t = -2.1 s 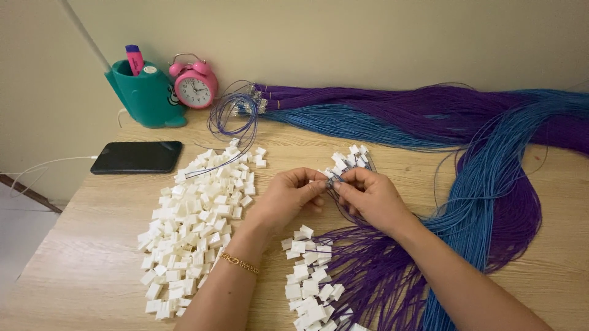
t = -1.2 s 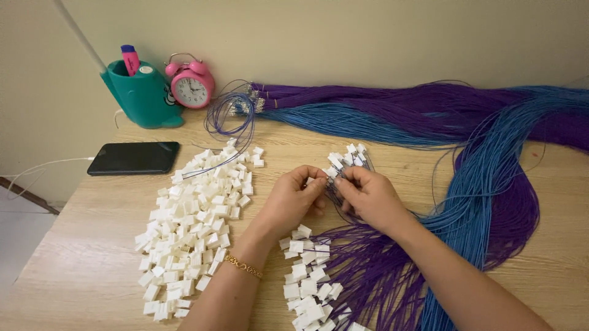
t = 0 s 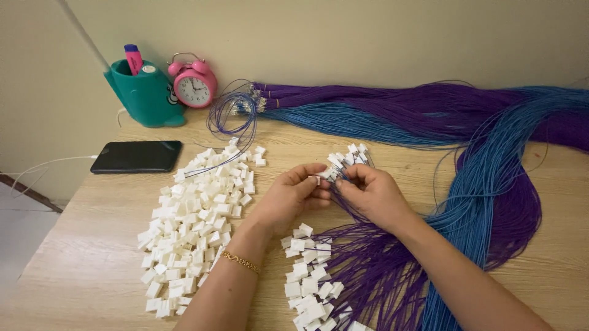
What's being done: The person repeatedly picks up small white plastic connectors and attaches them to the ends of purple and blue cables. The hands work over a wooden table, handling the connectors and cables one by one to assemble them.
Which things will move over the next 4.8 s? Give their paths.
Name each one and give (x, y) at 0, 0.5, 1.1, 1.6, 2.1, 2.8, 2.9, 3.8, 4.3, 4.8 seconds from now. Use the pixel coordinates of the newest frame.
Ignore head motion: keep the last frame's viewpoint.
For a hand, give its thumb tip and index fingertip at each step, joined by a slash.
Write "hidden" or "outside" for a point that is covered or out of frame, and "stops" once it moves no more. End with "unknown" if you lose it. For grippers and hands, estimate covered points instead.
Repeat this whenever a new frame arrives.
left hand: (316, 180)/(326, 172) (314, 176)/(321, 172) (317, 181)/(319, 170) (319, 182)/(321, 170) (324, 184)/(322, 169) (327, 187)/(326, 174) (328, 187)/(327, 173) (323, 173)/(324, 174) (308, 189)/(308, 185) (318, 229)/(314, 229)
right hand: (338, 183)/(338, 180) (343, 178)/(338, 182) (340, 185)/(340, 191) (338, 187)/(342, 191) (338, 189)/(343, 192) (338, 187)/(339, 191) (337, 186)/(338, 191) (337, 180)/(337, 177) (330, 189)/(327, 193) (346, 175)/(348, 176)

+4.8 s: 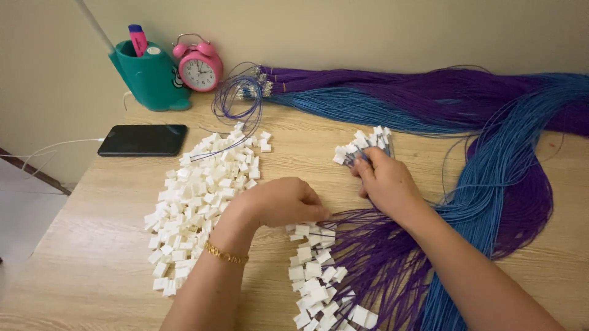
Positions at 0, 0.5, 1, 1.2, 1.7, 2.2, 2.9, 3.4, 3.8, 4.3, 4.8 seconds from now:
left hand: (324, 215)/(320, 215) (319, 250)/(317, 262) (319, 214)/(314, 208) (325, 230)/(308, 221) (333, 187)/(321, 185) (322, 176)/(331, 170) (324, 170)/(330, 162) (328, 170)/(332, 163) stops
right hand: (354, 162)/(355, 163) (360, 160)/(360, 162) (357, 163)/(357, 163) (356, 162)/(356, 164) (357, 163)/(358, 164) (349, 170)/(346, 173) (346, 176)/(349, 179) stops

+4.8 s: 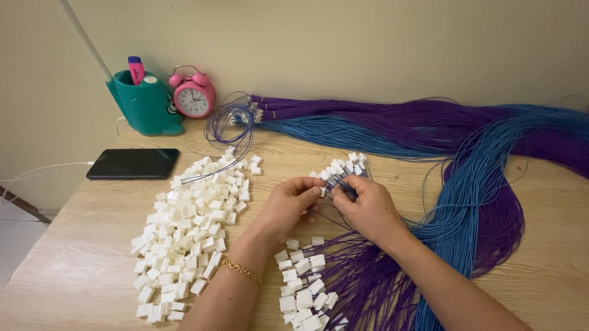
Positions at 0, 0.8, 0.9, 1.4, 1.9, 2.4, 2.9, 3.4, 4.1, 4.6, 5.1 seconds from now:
white connector on a purple cable: (302, 211) (303, 212) (303, 212) hidden hidden hidden hidden hidden hidden (309, 197) (305, 199)
left hand: (320, 190)/(323, 185) (318, 189)/(323, 184) (318, 189)/(324, 184) (321, 191)/(325, 184) (321, 191)/(324, 186) (331, 185)/(331, 179) (324, 187)/(325, 187) (316, 191)/(318, 174) (319, 185)/(310, 183) (314, 191)/(316, 173) (309, 183)/(319, 170)

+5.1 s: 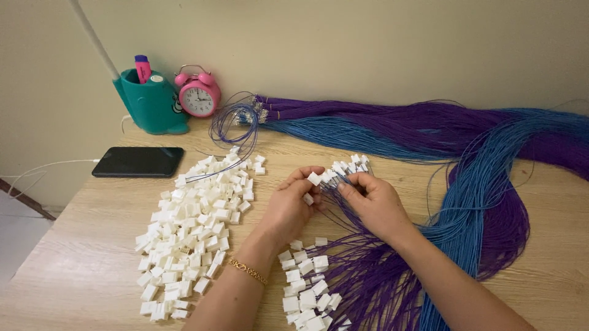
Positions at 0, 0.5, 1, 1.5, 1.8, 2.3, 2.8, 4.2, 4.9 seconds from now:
white connector on a purple cable: (314, 178) (319, 180) (321, 183) (322, 184) (326, 186) (326, 187) (328, 187) (331, 180) (332, 180)
left hand: (313, 183)/(323, 170) (311, 175)/(325, 169) (314, 180)/(326, 174) (316, 180)/(328, 175) (319, 182)/(331, 178) (319, 182)/(329, 178) (321, 184)/(329, 181) (331, 177)/(331, 169) (329, 181)/(330, 181)

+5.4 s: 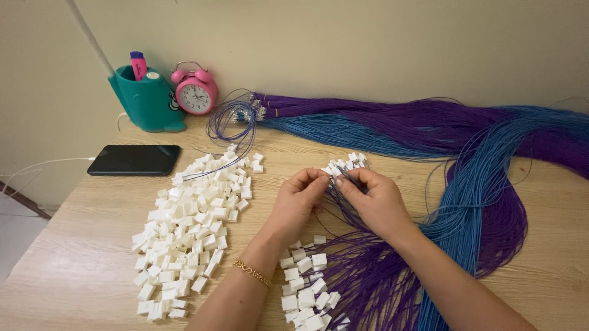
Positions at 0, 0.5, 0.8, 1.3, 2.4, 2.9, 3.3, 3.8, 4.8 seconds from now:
left hand: (326, 180)/(328, 178) (322, 185)/(318, 163) (318, 180)/(322, 162) (318, 178)/(323, 164) (325, 183)/(327, 170) (329, 185)/(331, 174) (327, 186)/(330, 175) (323, 183)/(325, 175) (322, 186)/(325, 176)
right hand: (340, 182)/(338, 180) (341, 182)/(336, 185) (340, 184)/(337, 188) (338, 184)/(337, 184) (338, 189)/(340, 192) stops

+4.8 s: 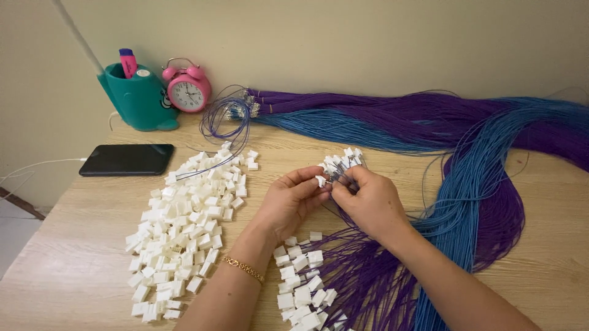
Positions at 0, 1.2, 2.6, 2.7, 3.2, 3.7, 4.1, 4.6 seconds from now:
right hand: (335, 188)/(340, 189) (334, 190)/(340, 190) (335, 189)/(341, 191) (337, 187)/(343, 188) (333, 185)/(338, 191) (335, 176)/(335, 177) (332, 184)/(328, 184) (335, 174)/(332, 173)

